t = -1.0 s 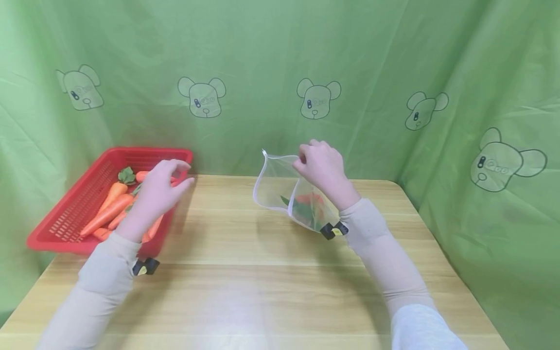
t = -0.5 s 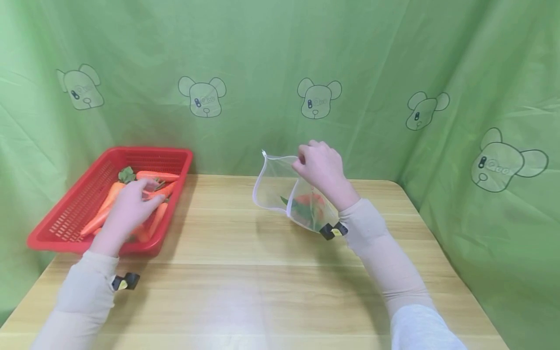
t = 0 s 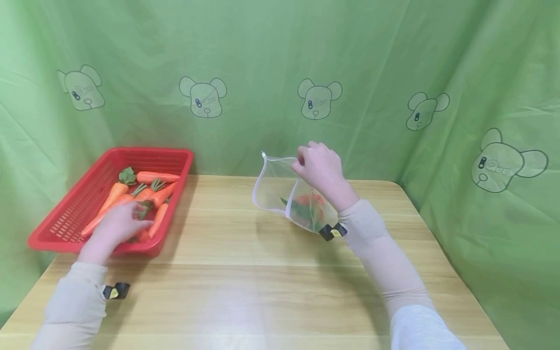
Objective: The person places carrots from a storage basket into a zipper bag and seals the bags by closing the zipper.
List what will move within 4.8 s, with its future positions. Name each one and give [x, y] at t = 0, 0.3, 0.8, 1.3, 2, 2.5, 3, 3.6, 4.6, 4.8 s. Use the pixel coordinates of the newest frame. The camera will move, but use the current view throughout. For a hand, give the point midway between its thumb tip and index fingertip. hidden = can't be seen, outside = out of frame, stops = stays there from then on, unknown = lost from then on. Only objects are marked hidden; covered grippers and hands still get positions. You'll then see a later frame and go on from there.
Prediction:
carrot with green leaves: [127, 217] [127, 217] [131, 213] [135, 216] [128, 206] [126, 190] [130, 182] [147, 172] [201, 170] [215, 175]
left hand: [165, 216] [163, 222] [166, 224] [158, 221] [141, 202] [134, 191] [138, 183] [157, 173] [210, 172] [224, 176]

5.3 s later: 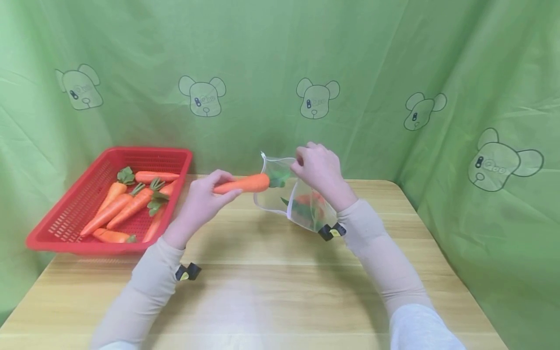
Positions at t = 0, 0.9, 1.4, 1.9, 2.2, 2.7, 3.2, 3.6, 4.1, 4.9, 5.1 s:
carrot with green leaves: [243, 185] [255, 183] [263, 187] [269, 194] [269, 188] [278, 201] [281, 201] stops
left hand: [252, 185] [261, 185] [268, 185] [269, 189] [266, 184] [269, 187] [252, 180] [231, 179] [200, 168] [183, 156] [182, 160]

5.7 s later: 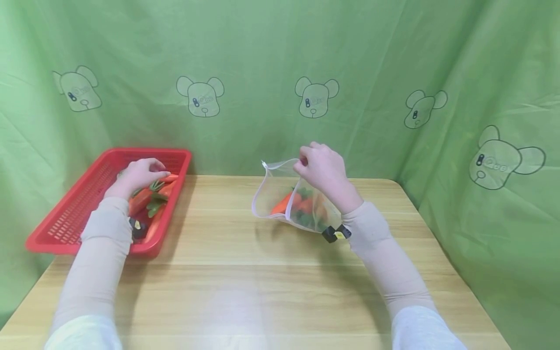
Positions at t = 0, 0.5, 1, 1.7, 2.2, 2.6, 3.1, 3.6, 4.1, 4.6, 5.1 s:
carrot with green leaves: [166, 190] [166, 190] [166, 189] [159, 177] [158, 160] [158, 150] [165, 141] [189, 139] [216, 152] [243, 174] [259, 186]
left hand: [183, 172] [185, 185] [182, 189] [166, 171] [159, 159] [158, 151] [165, 143] [185, 143] [211, 155] [241, 174] [258, 184]

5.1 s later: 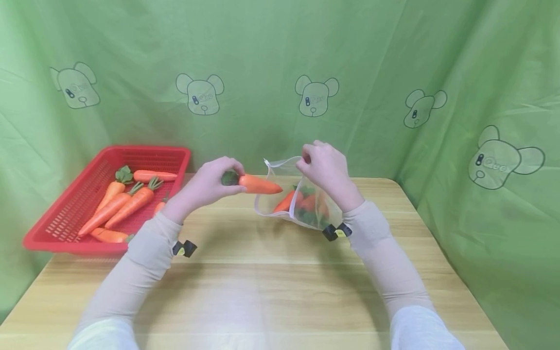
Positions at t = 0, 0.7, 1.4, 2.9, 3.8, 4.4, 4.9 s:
carrot with green leaves: [260, 185] [268, 189] [275, 194] [310, 200] stops
left hand: [258, 182] [268, 184] [268, 177] [177, 187] [155, 227] [147, 237] [150, 232]
right hand: [320, 164] [317, 159] [322, 152] [336, 151] [333, 154] stops

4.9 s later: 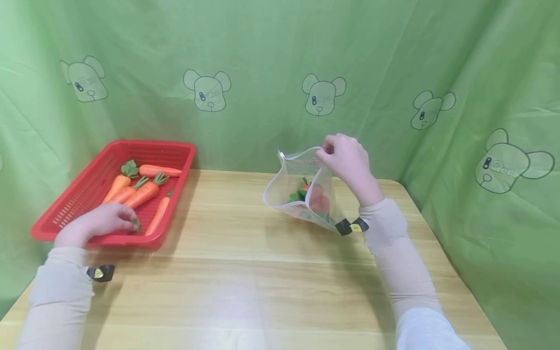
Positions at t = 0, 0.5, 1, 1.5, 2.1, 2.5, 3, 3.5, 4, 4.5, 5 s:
carrot with green leaves: [121, 228] [126, 219] [129, 210] [136, 197] [138, 176] [147, 165] [176, 154] [205, 152] [241, 162] [270, 175] [277, 182]
left hand: [155, 227] [155, 209] [150, 191] [138, 172] [130, 154] [138, 144] [162, 135] [189, 136] [225, 145] [258, 157] [269, 165]

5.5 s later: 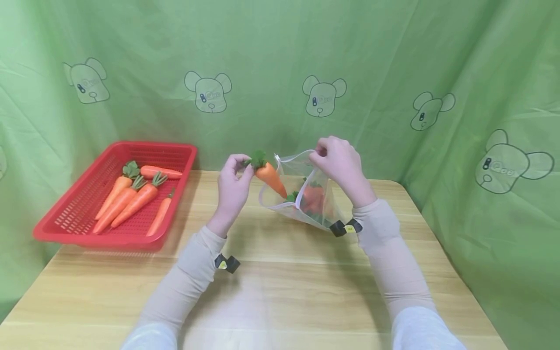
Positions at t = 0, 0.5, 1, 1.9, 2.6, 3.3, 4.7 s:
carrot with green leaves: [271, 179] [281, 168] [296, 200] stops
left hand: [268, 163] [272, 169] [279, 175] [257, 170] [225, 164] [195, 165] [185, 175]

